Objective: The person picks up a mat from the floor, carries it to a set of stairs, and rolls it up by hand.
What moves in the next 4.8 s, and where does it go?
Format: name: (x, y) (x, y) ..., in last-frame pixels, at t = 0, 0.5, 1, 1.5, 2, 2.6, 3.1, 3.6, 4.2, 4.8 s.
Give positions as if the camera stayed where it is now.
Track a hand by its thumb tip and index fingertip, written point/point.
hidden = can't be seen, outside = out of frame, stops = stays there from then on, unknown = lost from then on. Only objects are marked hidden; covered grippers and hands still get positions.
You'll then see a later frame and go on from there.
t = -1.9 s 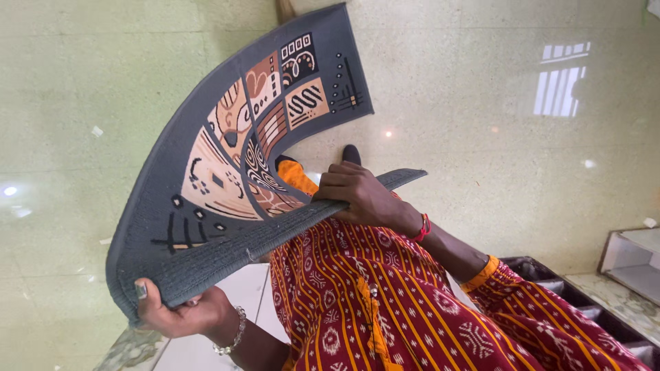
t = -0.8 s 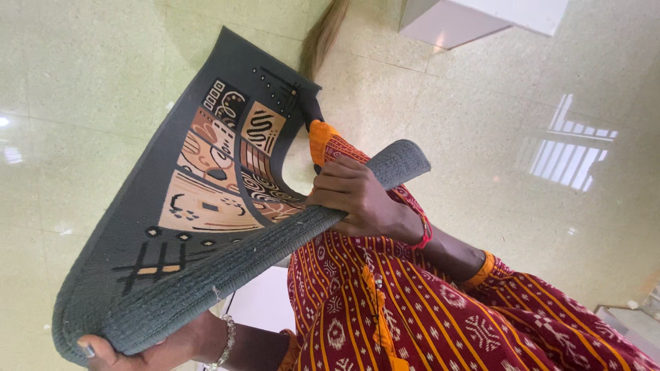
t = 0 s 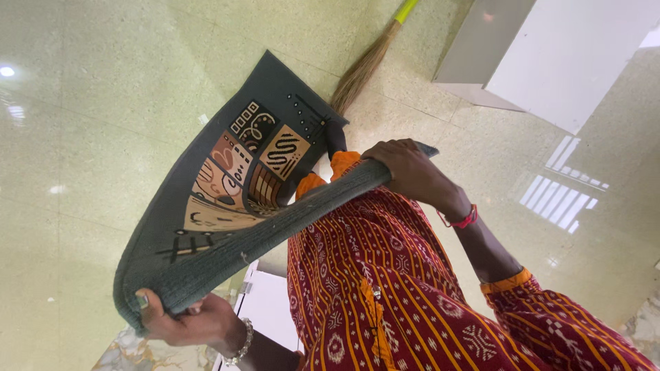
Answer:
dark grey patterned mat: (245, 180) (256, 178) (235, 195) (235, 209) (262, 226) (281, 216) (293, 218) (293, 223) (299, 217) (278, 221)
left hand: (175, 294)/(147, 290) (246, 234)/(264, 241) (179, 212)/(221, 221) (208, 218)/(206, 233) (257, 251)/(255, 267) (256, 277)/(277, 286) (252, 279)/(276, 286) (260, 278)/(277, 292) (254, 274)/(277, 278) (231, 291)/(255, 306)
right hand: (370, 189)/(360, 159) (330, 245)/(307, 189) (324, 240)/(304, 239) (317, 244)/(306, 242) (431, 151)/(413, 147) (437, 151)/(426, 162) (468, 145)/(451, 154) (450, 143)/(445, 153) (447, 156)/(441, 168) (437, 148)/(429, 155)

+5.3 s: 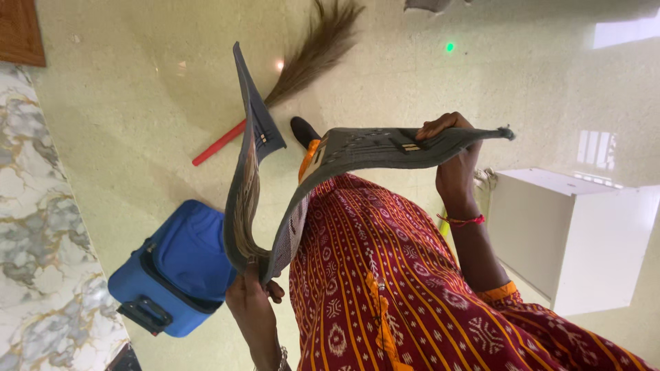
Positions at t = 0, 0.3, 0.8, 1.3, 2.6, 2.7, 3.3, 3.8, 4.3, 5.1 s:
dark grey patterned mat: (289, 201) (280, 190) (282, 194) (296, 195) (288, 205) (289, 210) (289, 199) (281, 216) (284, 216) (256, 232)
left hand: (252, 260)/(270, 268) (246, 254)/(266, 265) (240, 265)/(261, 276) (248, 272)/(272, 277) (246, 271)/(265, 272) (247, 277)/(264, 270) (239, 280)/(258, 269) (234, 281)/(249, 277) (235, 279)/(248, 281) (212, 303)/(230, 303)
right hand: (435, 123)/(434, 132) (429, 121)/(424, 131) (416, 134)/(412, 134) (429, 121)/(424, 127) (435, 151)/(422, 156) (431, 152)/(416, 159) (442, 140)/(432, 153) (419, 169)/(415, 172) (400, 185)/(406, 185) (379, 199)/(359, 169)

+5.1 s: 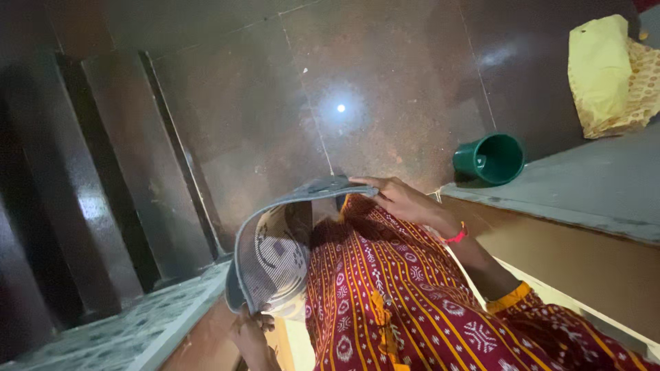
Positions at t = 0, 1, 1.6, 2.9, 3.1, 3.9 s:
dark grey patterned mat: (278, 237) (269, 198) (312, 141) (339, 138) (336, 143) (303, 176)
left hand: (244, 307)/(259, 309) (171, 239)/(195, 242) (354, 200)/(331, 176) (298, 182)/(308, 203) (290, 200)/(298, 222) (228, 224)/(241, 245)
right hand: (367, 199)/(350, 178) (380, 192)/(372, 188) (347, 186)/(340, 178) (402, 128)/(372, 65) (323, 174)/(303, 154) (325, 251)/(303, 215)

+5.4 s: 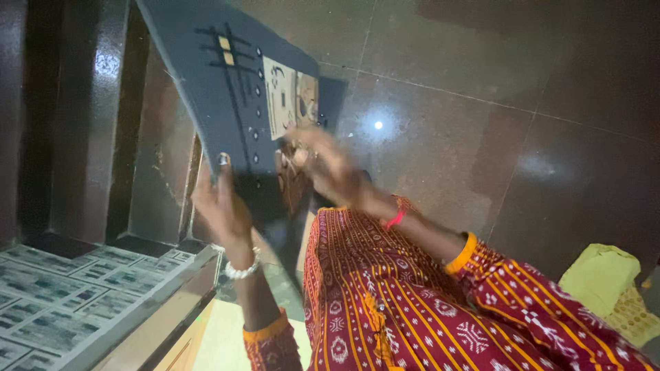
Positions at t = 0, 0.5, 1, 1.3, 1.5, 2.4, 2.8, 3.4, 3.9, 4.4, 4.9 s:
dark grey patterned mat: (278, 139) (219, 160) (231, 180) (206, 182) (200, 191) (178, 218) (177, 214) (146, 225) (144, 231) (121, 238) (142, 231)
left hand: (221, 166)/(228, 167) (149, 276)/(145, 272) (107, 246)/(121, 243) (86, 237)/(105, 229) (62, 250)/(79, 238) (89, 239)/(97, 233) (82, 243)/(88, 235) (32, 272)/(43, 257) (72, 271)/(73, 257) (55, 293)/(58, 274) (53, 265)/(52, 253)
right hand: (302, 156)/(285, 135) (205, 107)/(196, 64) (295, 178)/(296, 169) (219, 190)/(212, 133) (181, 297)/(153, 242) (160, 290)/(145, 320) (264, 252)/(271, 251) (197, 231)/(187, 211) (246, 154)/(251, 145) (186, 165)/(185, 137) (217, 190)/(226, 156)

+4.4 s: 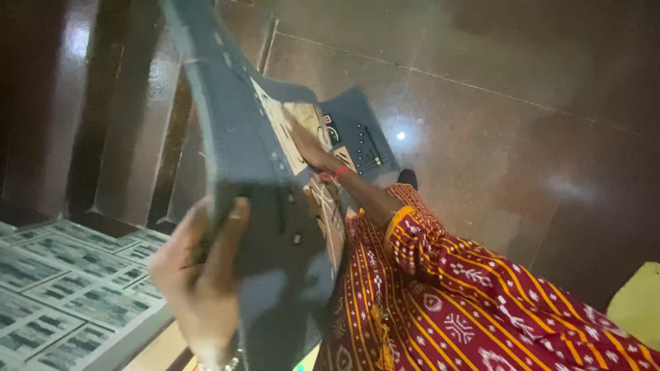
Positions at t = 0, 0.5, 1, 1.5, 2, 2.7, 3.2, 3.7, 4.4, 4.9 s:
dark grey patterned mat: (294, 170) (287, 176) (274, 189) (268, 187) (280, 185) (271, 176) (278, 165) (279, 148) (275, 137) (269, 141)
left hand: (234, 216)/(232, 199) (207, 197)/(203, 186) (193, 211)/(192, 203) (209, 199)/(212, 197) (198, 211)/(195, 199) (175, 194)/(182, 183) (270, 213)/(265, 201) (343, 214)/(327, 200) (264, 186)/(240, 169) (149, 264)/(161, 227)
right hand: (281, 133)/(279, 107) (307, 162)/(315, 130) (319, 241)/(307, 207) (341, 197)/(283, 206) (330, 255)/(325, 243) (329, 276)/(306, 234) (336, 217)/(330, 203) (296, 245)/(283, 209) (324, 120)/(314, 67) (340, 209)/(340, 202)

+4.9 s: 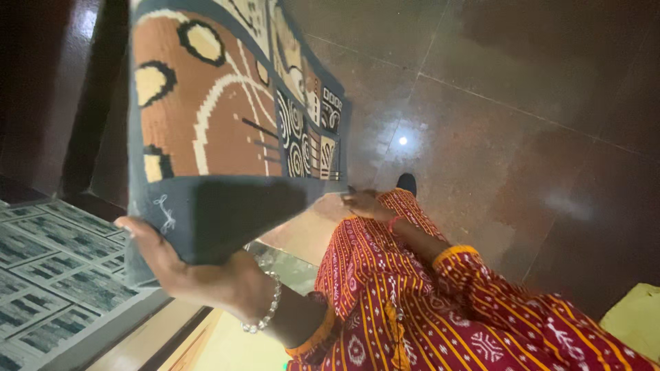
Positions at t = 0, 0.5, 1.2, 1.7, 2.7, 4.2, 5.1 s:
dark grey patterned mat: (263, 118) (283, 127) (291, 133) (289, 142) (300, 141) (253, 167) (282, 150)
left hand: (129, 231)/(146, 197) (219, 199)/(190, 174) (139, 242)/(124, 218) (204, 241)/(162, 231) (203, 245)/(154, 242) (176, 235)/(148, 210) (187, 230)/(167, 203)
right hand: (334, 201)/(334, 195) (354, 115)/(356, 43) (332, 98)/(342, 63) (300, 115)/(313, 82) (322, 107)/(323, 86) (348, 184)/(304, 219) (349, 98)/(365, 52)

